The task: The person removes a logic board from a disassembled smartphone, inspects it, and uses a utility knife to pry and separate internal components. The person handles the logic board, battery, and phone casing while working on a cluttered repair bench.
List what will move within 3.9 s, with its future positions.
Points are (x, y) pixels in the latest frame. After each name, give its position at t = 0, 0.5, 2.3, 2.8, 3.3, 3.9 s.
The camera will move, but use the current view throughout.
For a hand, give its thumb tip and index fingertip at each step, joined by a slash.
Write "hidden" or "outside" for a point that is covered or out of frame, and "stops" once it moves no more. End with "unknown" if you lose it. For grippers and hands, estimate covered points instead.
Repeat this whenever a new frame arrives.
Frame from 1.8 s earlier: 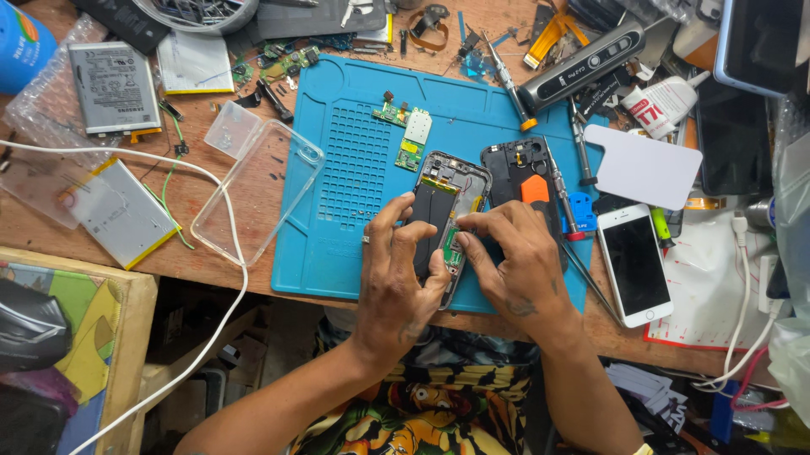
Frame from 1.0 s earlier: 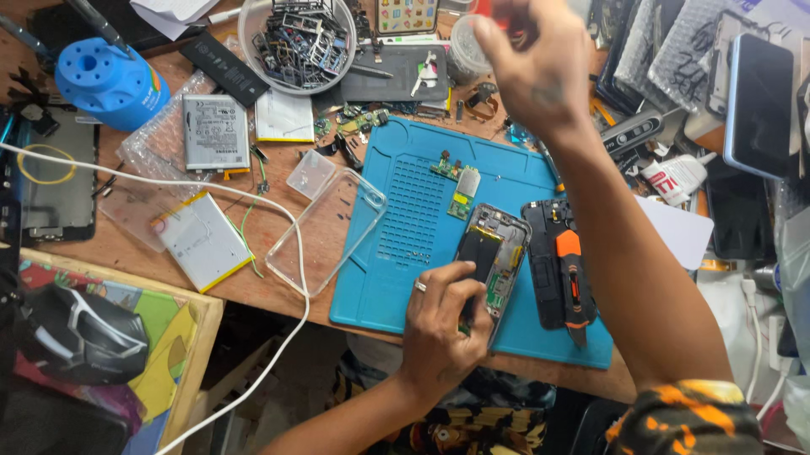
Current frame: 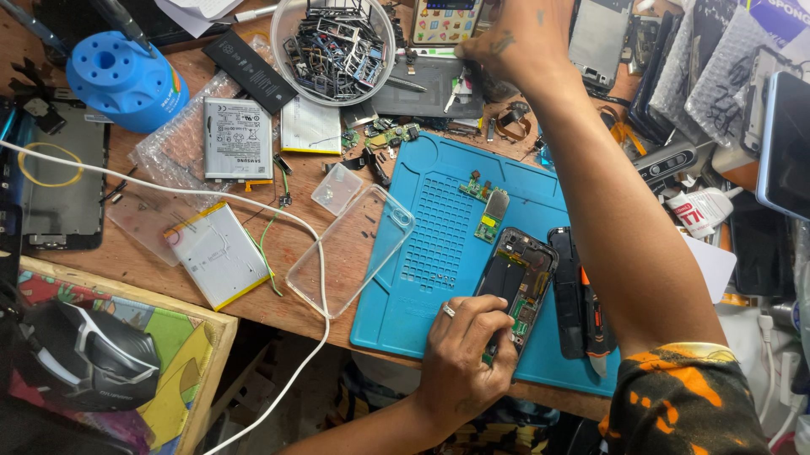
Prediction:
disassembled smartphone: (513, 292) (515, 293) (516, 295) (517, 294) (515, 297) (520, 310)
left hand: (506, 333)/(505, 322) (505, 330)/(504, 319) (507, 330)/(505, 321) (507, 330)/(504, 321) (505, 330)/(503, 323) (506, 342)/(508, 340)

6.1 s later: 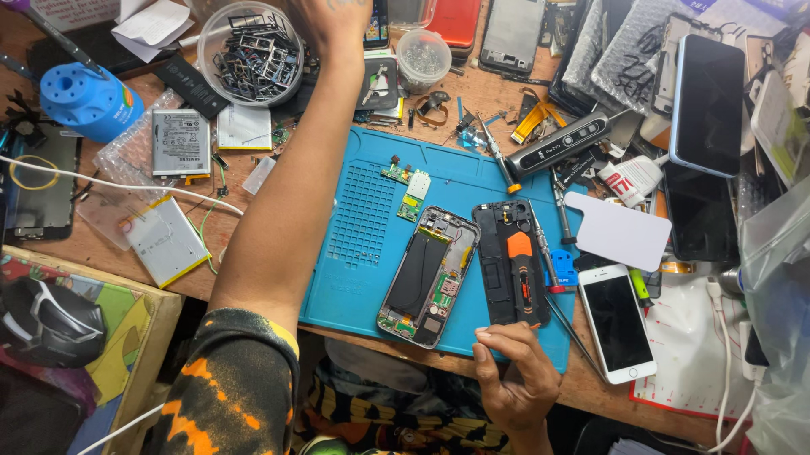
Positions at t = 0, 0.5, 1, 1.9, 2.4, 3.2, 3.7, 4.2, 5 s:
right hand: (477, 343)/(483, 336) (477, 346)/(483, 337) (481, 348)/(486, 340) (482, 353)/(489, 346) (485, 353)/(491, 344) (487, 352)/(493, 343) (487, 352)/(492, 343) (487, 352)/(492, 345) (566, 354)/(582, 343)

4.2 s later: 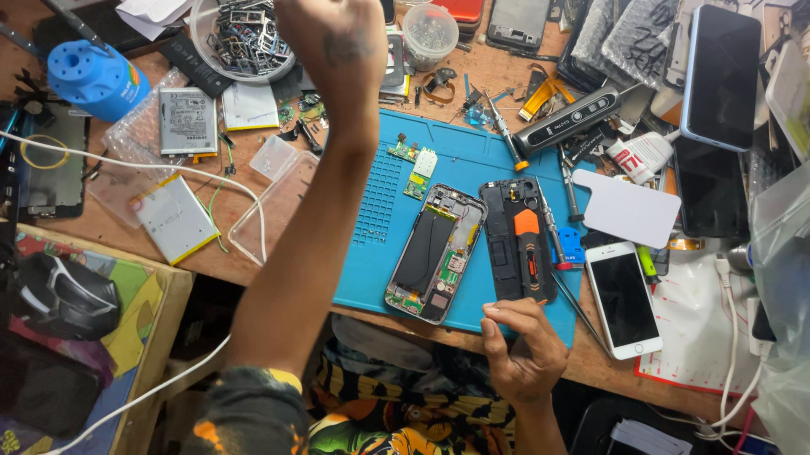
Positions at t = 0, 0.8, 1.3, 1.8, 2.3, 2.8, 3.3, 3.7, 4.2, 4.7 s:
left hand: outside (418, 305)/(412, 282) (429, 298)/(416, 265) (439, 279)/(426, 241) (470, 300)/(426, 231) (464, 305)/(412, 230) (464, 305)/(408, 231) (464, 304)/(405, 231) (458, 301)/(405, 224) (461, 293)/(408, 222)
right hand: (486, 317)/(491, 310) (564, 318)/(580, 306) (554, 316)/(568, 304) (552, 326)/(557, 322) (484, 338)/(496, 315) (472, 330)/(484, 294) (473, 319)/(486, 284) stops

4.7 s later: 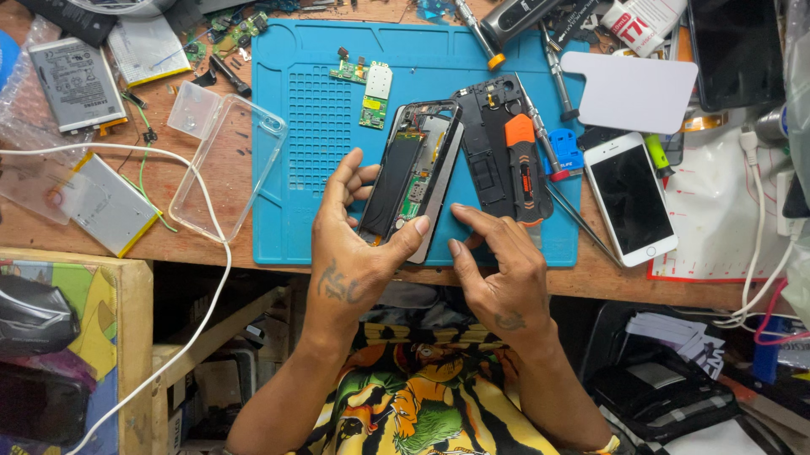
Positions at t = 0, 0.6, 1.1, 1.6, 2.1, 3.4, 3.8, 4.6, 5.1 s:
left hand: (427, 224)/(356, 152) (437, 234)/(361, 156) (443, 242)/(369, 160) (434, 239)/(366, 160) (435, 229)/(362, 157) (434, 216)/(360, 155) (435, 216)/(361, 155) (438, 217)/(363, 154) (450, 224)/(371, 158)
right hand: (453, 245)/(458, 207) (449, 245)/(453, 207) (445, 217)/(449, 181) (403, 163)/(408, 120) (413, 137)/(436, 132) (412, 132)/(432, 142) (415, 133)/(435, 143) (413, 133)/(435, 140) (439, 134)/(455, 133)

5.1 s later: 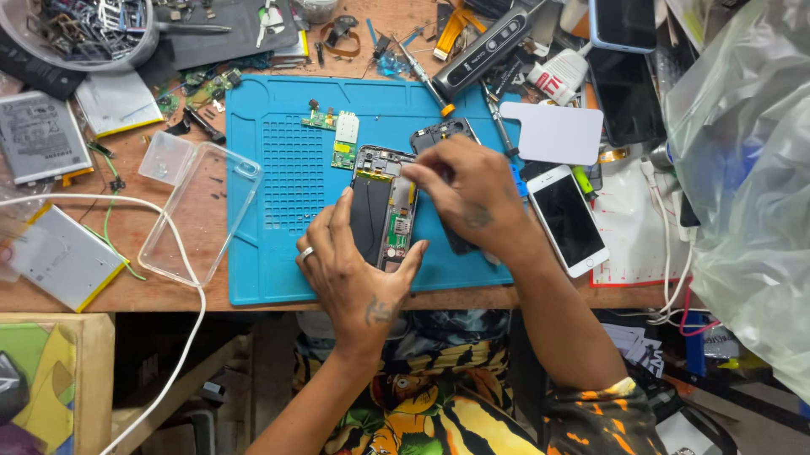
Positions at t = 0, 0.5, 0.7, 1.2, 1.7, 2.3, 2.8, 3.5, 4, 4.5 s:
disassembled smartphone: (382, 212) (380, 212) (385, 213) (359, 230) (367, 225) (367, 225) (367, 225) (372, 216) stops
clear squeeze bottle with nozzle: hidden hidden hidden hidden hidden hidden hidden (482, 211) (443, 198) (432, 193)
left hand: (423, 249)/(347, 194) (376, 250)/(354, 228) (365, 255)/(353, 248) (345, 282)/(333, 283) (347, 269)/(338, 266) (336, 253)/(331, 245) (335, 251)/(329, 243) (361, 253)/(340, 239) (327, 251)/(333, 237) (332, 253)/(333, 240)
right hand: (408, 170)/(421, 168) (534, 113)/(544, 96) (424, 120)/(432, 99) (263, 270)/(240, 235) (369, 243)/(370, 228) (464, 205)/(474, 196) outside (469, 223)/(484, 180) (459, 208)/(429, 189) (446, 193)/(417, 182)

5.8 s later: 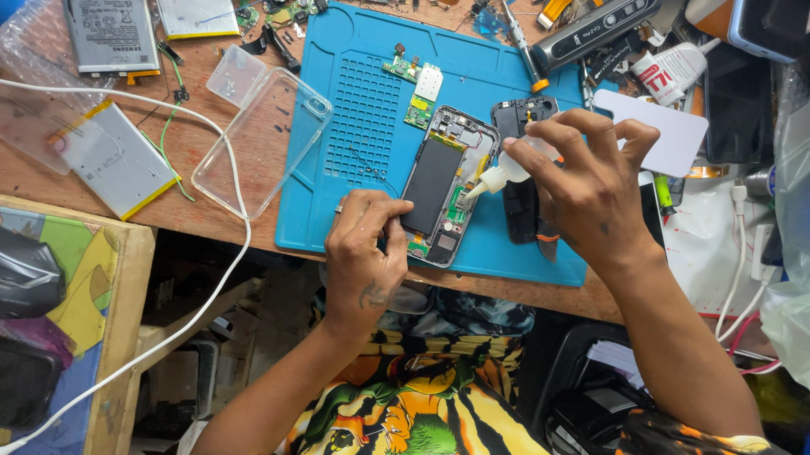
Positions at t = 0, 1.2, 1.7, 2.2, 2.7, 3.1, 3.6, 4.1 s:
clear squeeze bottle with nozzle: (519, 163) (540, 137) (547, 130) (566, 124) (534, 27) hidden hidden hidden
left hand: (397, 220)/(404, 207) (397, 221)/(406, 208) (396, 221)/(405, 208) (396, 221)/(405, 205) (400, 221)/(405, 205) (403, 220)/(404, 209) (432, 234)/(405, 196) (437, 240)/(412, 201)
right hand: (534, 160)/(514, 148) (563, 136)/(538, 123) (579, 127)/(545, 117) (588, 133)/(568, 108) (510, 49)/(553, 5) outside (541, 33)/(567, 12) (552, 219)/(569, 195)

